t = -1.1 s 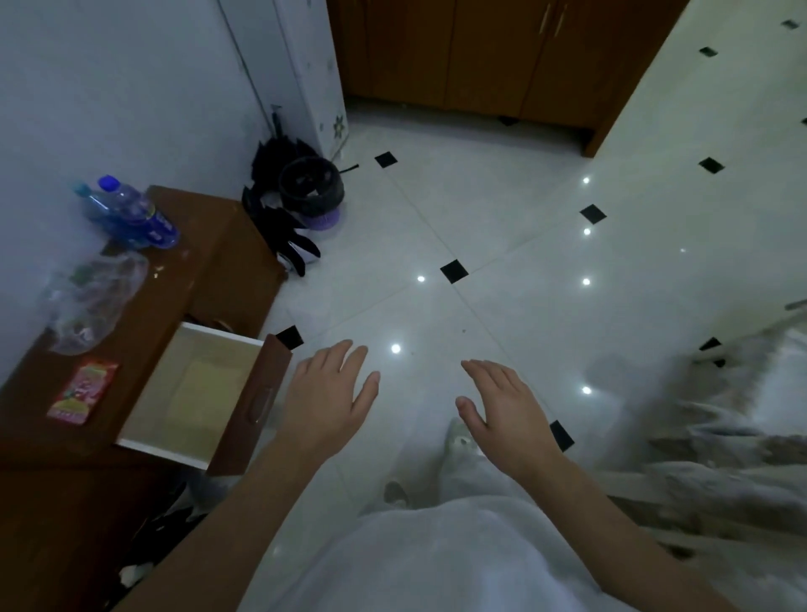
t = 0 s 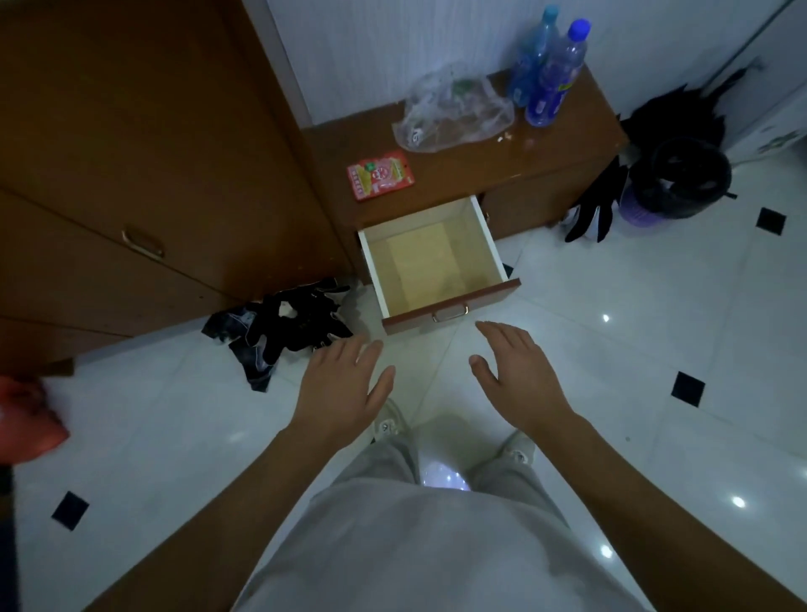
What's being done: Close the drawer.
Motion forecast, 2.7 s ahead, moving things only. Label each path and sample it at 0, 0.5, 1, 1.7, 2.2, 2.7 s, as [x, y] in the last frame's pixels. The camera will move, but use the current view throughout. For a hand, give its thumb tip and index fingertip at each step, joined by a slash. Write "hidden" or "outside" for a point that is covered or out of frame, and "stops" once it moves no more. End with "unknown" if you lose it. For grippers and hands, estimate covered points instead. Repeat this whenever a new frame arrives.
wooden drawer with white interior: [438, 266] [438, 266] [438, 266] [438, 281] [429, 259] [419, 233]
left hand: [386, 368]/[374, 352] [390, 365]/[380, 355] [421, 358]/[415, 344] [431, 352]/[425, 337] [415, 322]/[408, 310] [394, 285]/[386, 275]
right hand: [475, 356]/[481, 324] [450, 353]/[459, 329] [444, 333]/[449, 322] [445, 318]/[446, 317] [437, 292]/[439, 291] [420, 249]/[422, 249]

